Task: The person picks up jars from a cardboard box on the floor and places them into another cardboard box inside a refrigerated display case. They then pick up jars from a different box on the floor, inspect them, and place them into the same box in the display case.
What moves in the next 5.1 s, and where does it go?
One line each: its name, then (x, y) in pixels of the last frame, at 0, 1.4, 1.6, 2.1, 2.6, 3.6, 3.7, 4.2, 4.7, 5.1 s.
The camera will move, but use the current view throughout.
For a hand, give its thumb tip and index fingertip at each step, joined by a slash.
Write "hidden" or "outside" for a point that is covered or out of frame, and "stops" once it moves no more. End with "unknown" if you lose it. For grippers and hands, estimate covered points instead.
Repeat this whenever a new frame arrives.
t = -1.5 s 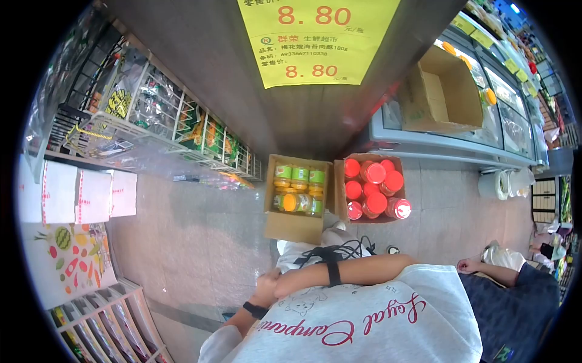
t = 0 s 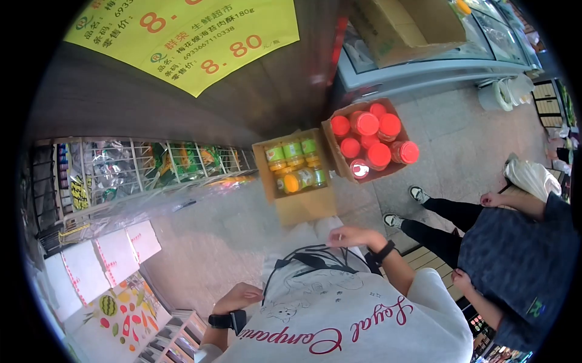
yellow-lidded jar with green label: (297, 181) (302, 216) (327, 240) (453, 230) (513, 181) (460, 4) (444, 9) (417, 37) stops
left hand: (258, 296)/(262, 294) (299, 227)/(298, 194) (320, 275)/(307, 202) (458, 264)/(467, 223) (505, 199)/(513, 160) (428, 53)/(407, 35) (429, 55)/(407, 36) (429, 59)/(405, 41) (428, 44)/(406, 39) (437, 92)/(430, 86)
right hand: (332, 244)/(333, 242) (319, 205)/(306, 204) (359, 247)/(339, 223) (461, 250)/(466, 228) (519, 202)/(535, 169) (470, 14)/outside (453, 17)/outside (427, 51)/(410, 25) (431, 13)/(428, 14) (472, 44)/(467, 44)

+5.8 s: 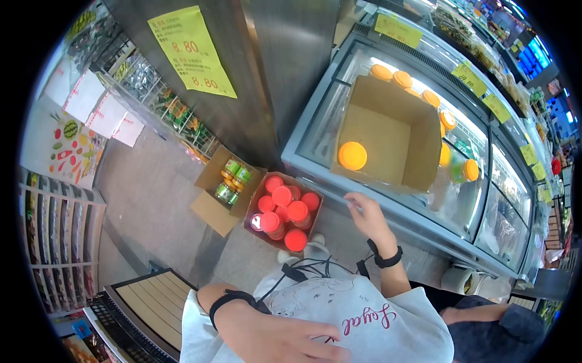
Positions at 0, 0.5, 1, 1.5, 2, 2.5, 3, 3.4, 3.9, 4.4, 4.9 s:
left hand: outside (155, 354)/(160, 354) (139, 287)/(138, 294) (260, 266)/(268, 260) (285, 255)/(288, 249) (280, 258)/(285, 252) (263, 266)/(269, 261) (228, 266)/(231, 260) (185, 267)/(187, 262) (177, 259)/(180, 255) (189, 243)/(194, 239)
right hand: (351, 206)/(348, 198) (271, 236)/(271, 231) (236, 270)/(238, 261) (368, 188)/(382, 179) (418, 209)/(423, 202) (413, 254)/(417, 246) (361, 280)/(363, 271) (272, 302)/(272, 292) outside/(148, 353) (113, 346)/(109, 343) (133, 296)/(130, 288)

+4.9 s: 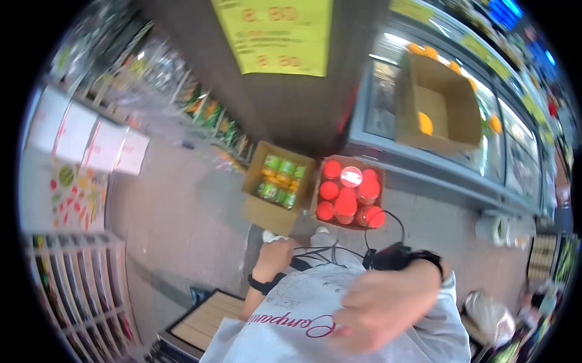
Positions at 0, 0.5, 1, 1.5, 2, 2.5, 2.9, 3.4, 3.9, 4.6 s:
yellow-lidded jar with green label: (269, 191) (269, 191) (269, 191) (269, 191) (272, 188) (266, 191) (242, 200) (233, 232) (360, 317) (472, 264)
left hand: (289, 250)/(292, 245) (235, 217)/(241, 211) (233, 199)/(236, 197) (258, 200)/(260, 200) (274, 192)/(270, 184) (267, 199)/(266, 187) (234, 211)/(245, 190) (215, 245)/(237, 222) (348, 336)/(368, 316) (466, 276)/(477, 253)
right hand: (350, 339)/(341, 333) (223, 241)/(231, 241) (239, 210)/(243, 209) (274, 196)/(272, 196) (280, 186)/(277, 186) (277, 194)/(275, 193) (256, 202)/(255, 200) (245, 244)/(248, 232) (358, 337)/(361, 328) (469, 271)/(481, 262)

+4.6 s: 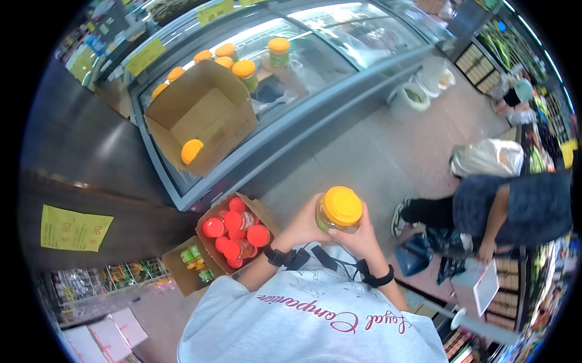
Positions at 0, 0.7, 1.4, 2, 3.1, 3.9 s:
yellow-lidded jar with green label: (339, 211) (283, 80) (198, 103) (204, 128) (213, 130) (210, 123)
left hand: (337, 235)/(332, 197) (286, 86)/(261, 65) (202, 110)/(180, 102) (206, 132)/(187, 125) (207, 126)/(197, 125) (220, 101)/(212, 100)
right hand: (330, 231)/(350, 196) (296, 85)/(272, 51) (196, 105)/(184, 85) (207, 132)/(197, 117) (205, 86)/(208, 88) (237, 70)/(235, 69)

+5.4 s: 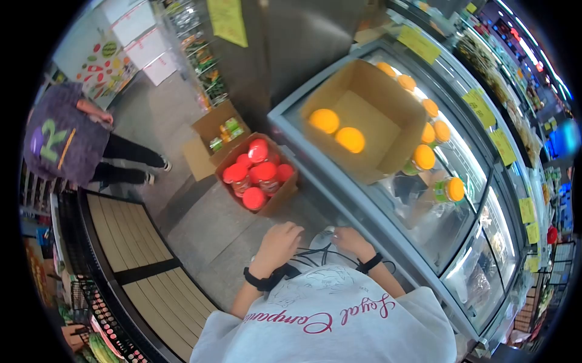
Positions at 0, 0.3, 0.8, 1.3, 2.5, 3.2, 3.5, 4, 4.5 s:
yellow-lidded jar with green label: hidden hidden hidden hidden (222, 149) (213, 143) (177, 132) (193, 217) (302, 287)
left hand: (297, 240)/(300, 232) (188, 269)/(188, 262) (139, 254)/(138, 249) (123, 175)/(125, 171) (218, 149)/(221, 147) (211, 142)/(213, 140) (172, 134)/(181, 131) (170, 225)/(199, 207) (286, 303)/(315, 268)
right hand: (331, 239)/(335, 237) (214, 259)/(218, 254) (56, 258)/(50, 255) (50, 154)/(47, 152) (229, 144)/(228, 148) (220, 145)/(220, 149) (184, 138)/(185, 140) (200, 231)/(196, 230) (321, 308)/(323, 301)

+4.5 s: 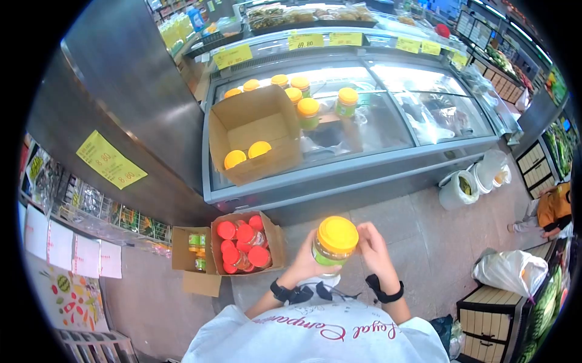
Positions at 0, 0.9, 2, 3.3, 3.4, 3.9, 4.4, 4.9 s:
yellow-lidded jar with green label: (334, 242) (288, 116) (276, 100) (268, 100) (269, 107) (275, 136) stops
left hand: (340, 262)/(325, 224) (285, 121)/(281, 119) (264, 108)/(272, 109) (269, 126)/(260, 120) (271, 130)/(262, 122) (266, 133)/(264, 129) stops
right hand: (361, 238)/(355, 232) (303, 93)/(297, 89) (266, 85)/(264, 80) (270, 108)/(268, 89) (272, 116)/(269, 96) (286, 141)/(273, 129) (289, 148)/(275, 133) (287, 150)/(279, 132)

